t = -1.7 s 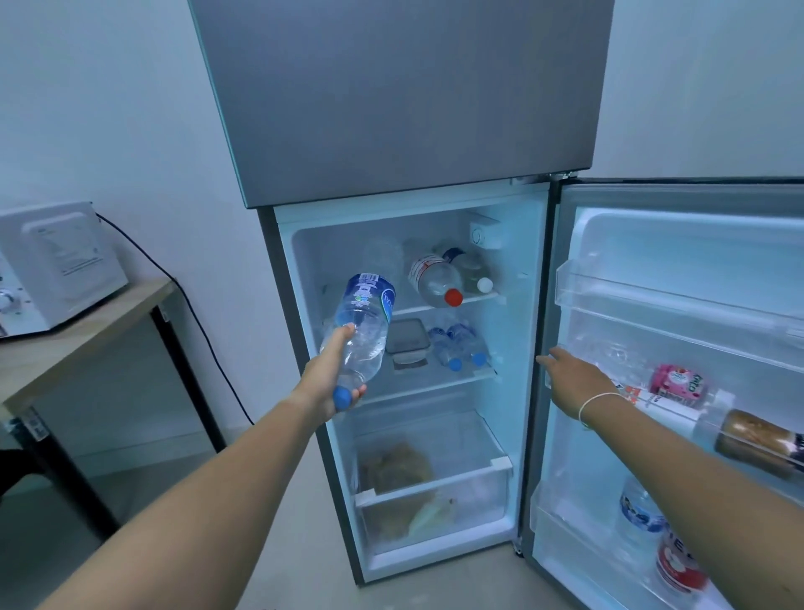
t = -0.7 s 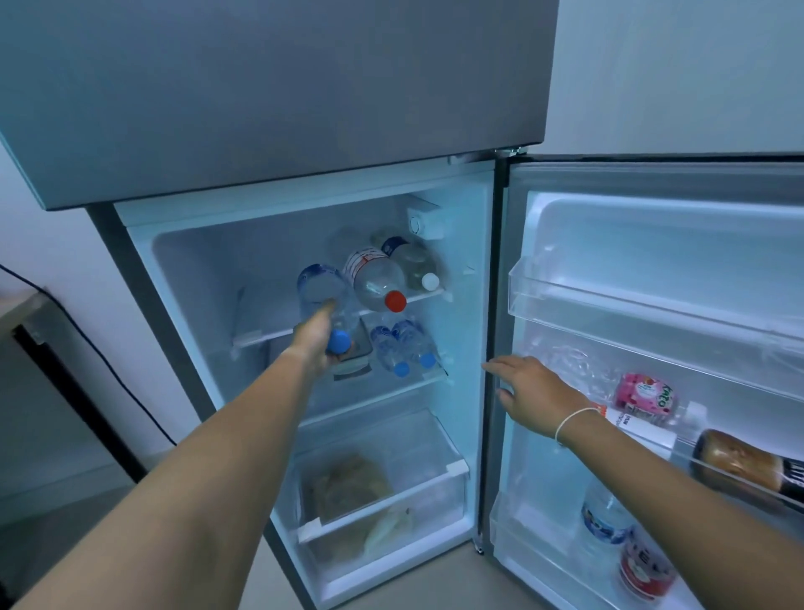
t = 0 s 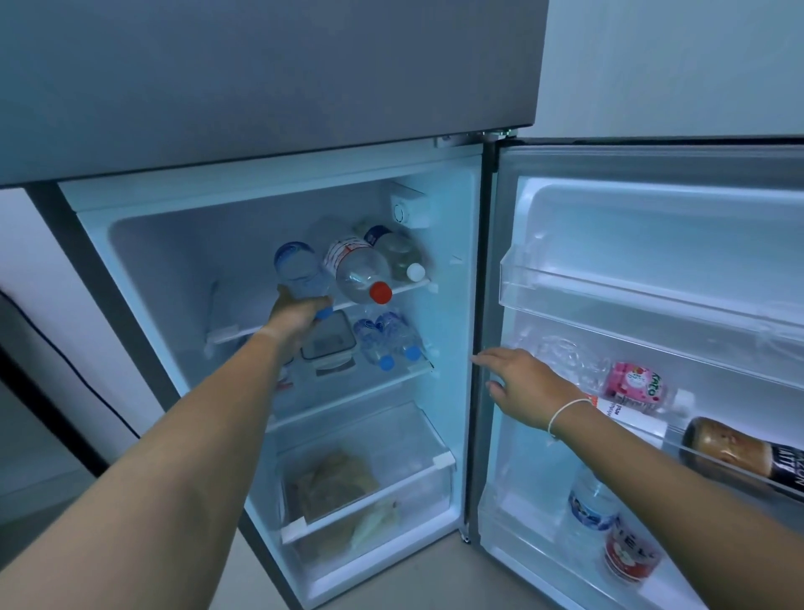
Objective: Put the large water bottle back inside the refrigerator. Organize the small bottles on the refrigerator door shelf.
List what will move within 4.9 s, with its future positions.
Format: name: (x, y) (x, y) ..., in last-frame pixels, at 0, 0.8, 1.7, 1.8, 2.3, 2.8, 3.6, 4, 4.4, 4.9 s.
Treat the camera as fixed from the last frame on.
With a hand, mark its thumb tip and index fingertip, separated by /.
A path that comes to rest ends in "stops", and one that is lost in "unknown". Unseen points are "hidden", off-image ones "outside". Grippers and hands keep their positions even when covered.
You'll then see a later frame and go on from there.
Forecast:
small blue-capped water bottle: (590, 508) (590, 508) (590, 508) (590, 508) (590, 508) (590, 508) (594, 511) (574, 500) (525, 476) (526, 479)
small bottle with red cap and red label: (632, 550) (632, 550) (632, 550) (632, 550) (632, 550) (632, 550) (637, 542) (627, 538) (586, 515) (559, 501)
left hand: (333, 298)/(305, 288) (343, 330)/(322, 318) (568, 412)/(542, 368) (595, 417)/(569, 373) (654, 474)/(638, 450) (659, 536)/(640, 501) (618, 489)/(609, 460) (579, 471)/(572, 456) (530, 450)/(526, 428) (529, 444)/(535, 431)
right hand: (492, 373)/(470, 349) (495, 380)/(472, 354) (673, 437)/(647, 393) (708, 447)/(678, 403) (786, 501)/(747, 448) (750, 599)/(708, 553) (654, 512)/(649, 487) (647, 491)/(642, 493) (608, 474)/(606, 477) (574, 454)/(575, 456)

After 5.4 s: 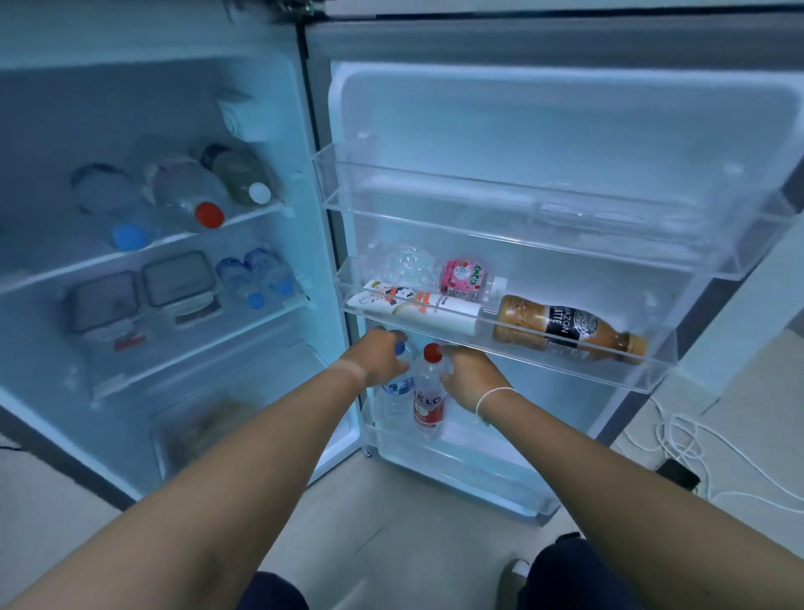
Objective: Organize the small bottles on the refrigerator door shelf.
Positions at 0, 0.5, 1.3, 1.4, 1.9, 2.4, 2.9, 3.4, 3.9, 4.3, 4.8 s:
small clear bottle with pink label: (442, 274) (442, 274) (429, 267) (430, 266) (441, 269) (383, 284) (379, 347) (453, 410) (476, 412) stops
brown latte bottle: (565, 330) (565, 330) (556, 314) (557, 311) (551, 292) (481, 360) (460, 425) (509, 449) (515, 433) (500, 427) (502, 433)
left hand: (405, 362)/(404, 340) (433, 309)/(442, 308) (480, 292)/(482, 274) (479, 291)/(482, 274) (448, 288)/(466, 260) (400, 303)/(392, 269) (398, 353)/(373, 315) (471, 407)/(452, 379) (485, 407)/(473, 387) (479, 405)/(473, 397) (469, 401)/(469, 390)
right hand: (442, 368)/(433, 350) (485, 368)/(473, 350) (545, 340)/(555, 302) (548, 332)/(558, 299) (542, 319)/(548, 272) (485, 386)/(474, 318) (468, 444)/(457, 389) (520, 469)/(520, 428) (524, 438)/(527, 424) (509, 426)/(506, 422) (509, 408)/(499, 397)

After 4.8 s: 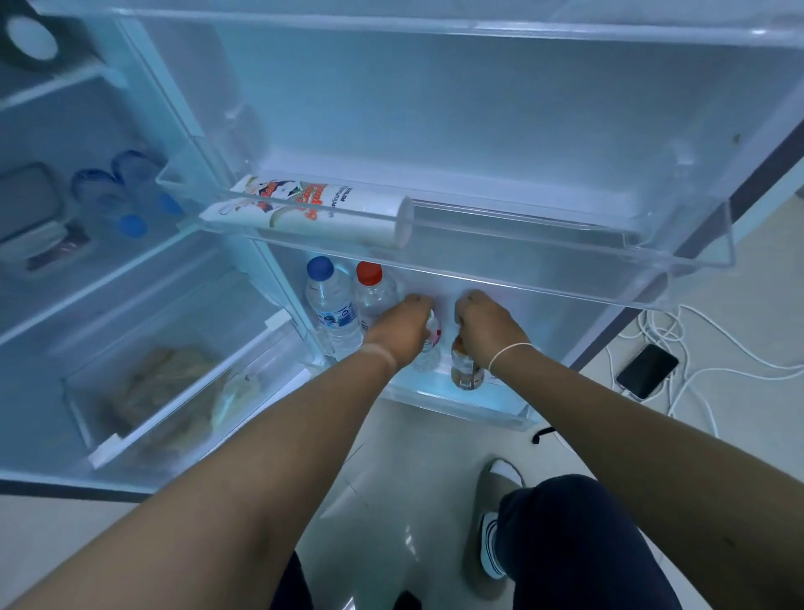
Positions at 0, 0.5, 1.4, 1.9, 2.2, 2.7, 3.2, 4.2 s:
small clear bottle with pink label: (428, 337) (429, 338) (423, 338) (425, 338) (425, 336) (426, 346) (458, 376) (658, 563)
left hand: (425, 325)/(426, 311) (419, 328)/(426, 308) (406, 328)/(422, 304) (409, 335)/(421, 309) (414, 337)/(420, 311) (419, 350)/(420, 322) (484, 351)/(473, 294) outside
right hand: (474, 328)/(462, 315) (476, 349)/(475, 336) (456, 343)/(453, 328) (457, 332)/(456, 320) (462, 333)/(461, 314) (471, 352)/(467, 338) (531, 355)/(532, 315) outside

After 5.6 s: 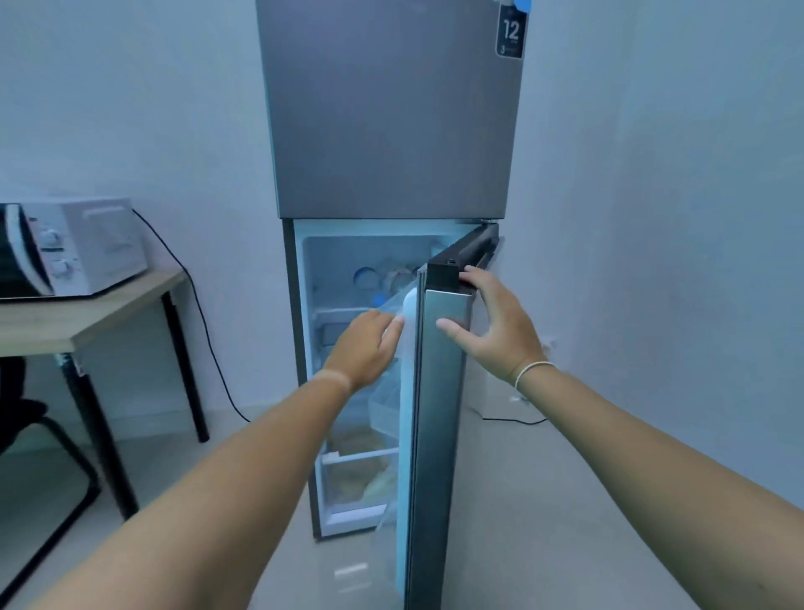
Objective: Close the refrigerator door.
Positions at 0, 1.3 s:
gray lower refrigerator door: (437, 415) (399, 378)
left hand: (402, 315)/(389, 347) (338, 268)/(317, 247)
right hand: (437, 320)/(457, 276) (378, 260)/(386, 241)

